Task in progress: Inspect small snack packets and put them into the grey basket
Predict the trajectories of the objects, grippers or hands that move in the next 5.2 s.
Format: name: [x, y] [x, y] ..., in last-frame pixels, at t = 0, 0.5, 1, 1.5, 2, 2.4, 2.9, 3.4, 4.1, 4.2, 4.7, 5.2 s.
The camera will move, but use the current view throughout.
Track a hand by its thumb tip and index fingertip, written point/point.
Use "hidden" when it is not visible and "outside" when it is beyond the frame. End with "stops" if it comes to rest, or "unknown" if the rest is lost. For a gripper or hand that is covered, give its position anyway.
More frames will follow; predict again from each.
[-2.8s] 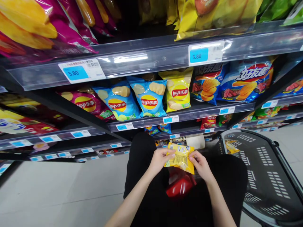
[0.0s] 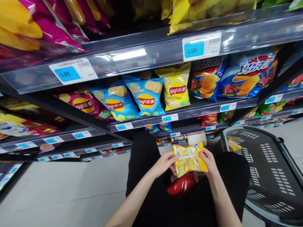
small yellow snack packet: [190, 160] [191, 162] [194, 155] [182, 154] [183, 150] [189, 153] [186, 150] [184, 150] [183, 153] [183, 154] [182, 156] [184, 157]
left hand: [181, 156]/[179, 161] [182, 161]/[178, 170] [175, 149]/[180, 157] [176, 153]/[173, 145] [175, 149]/[173, 150] [182, 156]/[178, 156] [178, 152]/[173, 158] [177, 151]/[172, 158] [178, 154]/[172, 146] [179, 154]/[174, 145] [180, 157]/[179, 154] [179, 158]/[180, 155]
right hand: [199, 152]/[197, 154] [201, 153]/[197, 155] [205, 150]/[200, 154] [195, 156]/[192, 151] [193, 151]/[193, 150] [198, 151]/[198, 151] [194, 151]/[194, 153] [193, 151]/[197, 157] [191, 151]/[192, 147] [191, 151]/[190, 149] [186, 157]/[185, 153] [193, 152]/[187, 154]

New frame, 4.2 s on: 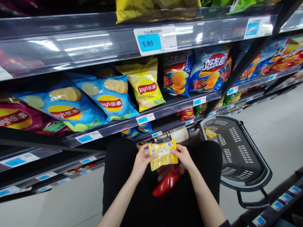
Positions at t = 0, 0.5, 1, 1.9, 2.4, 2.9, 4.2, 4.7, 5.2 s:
left hand: [158, 156]/[153, 147] [161, 159]/[160, 155] [159, 160]/[161, 157] [159, 158]/[164, 162] [160, 161]/[165, 163] [162, 161]/[164, 166] [156, 151]/[152, 152] [156, 153]/[153, 155] [155, 151]/[156, 156]
right hand: [170, 150]/[170, 148] [167, 157]/[166, 153] [172, 151]/[167, 154] [175, 145]/[169, 151] [173, 148]/[172, 151] [176, 145]/[174, 152] [172, 150]/[173, 148] [173, 151]/[176, 153] [173, 146]/[175, 153]

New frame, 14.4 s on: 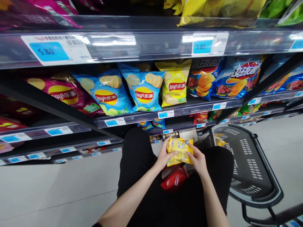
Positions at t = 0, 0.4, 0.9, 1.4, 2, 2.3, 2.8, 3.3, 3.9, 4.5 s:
small yellow snack packet: [181, 150] [182, 153] [183, 153] [184, 151] [182, 152] [184, 153] [184, 156] stops
small yellow snack packet: [174, 158] [171, 158] [171, 160] [173, 161] [171, 160] [173, 148] [170, 155] [169, 165] stops
left hand: [178, 152]/[172, 137] [177, 152]/[178, 145] [178, 157]/[180, 148] [177, 155]/[177, 145] [176, 155]/[177, 152] [172, 150]/[175, 152] [171, 148]/[172, 150] [174, 152]/[173, 153] [177, 154]/[172, 159] [179, 159]/[175, 161]
right hand: [188, 152]/[187, 144] [190, 150]/[188, 150] [191, 150]/[191, 151] [194, 149]/[193, 150] [191, 150]/[190, 151] [192, 152]/[192, 153] [193, 152]/[194, 156] [194, 152]/[197, 150] [197, 154]/[197, 155] [194, 151]/[195, 152]

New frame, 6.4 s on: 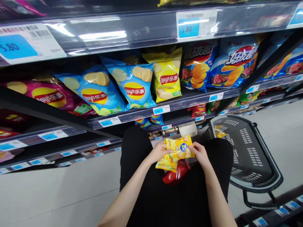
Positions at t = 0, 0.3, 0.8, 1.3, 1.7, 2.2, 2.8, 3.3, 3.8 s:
left hand: [175, 151]/[172, 153] [175, 155]/[173, 155] [175, 154]/[172, 155] [175, 153]/[172, 154] [175, 152]/[172, 153] [169, 141]/[171, 153] [173, 145]/[173, 149] [176, 150]/[169, 156] [177, 154]/[175, 157]
right hand: [189, 146]/[192, 151] [189, 145]/[192, 151] [189, 145]/[192, 151] [189, 145]/[192, 151] [189, 146]/[190, 149] [192, 147]/[190, 146] [189, 147]/[190, 146] [190, 144]/[193, 139] [191, 144]/[193, 140]

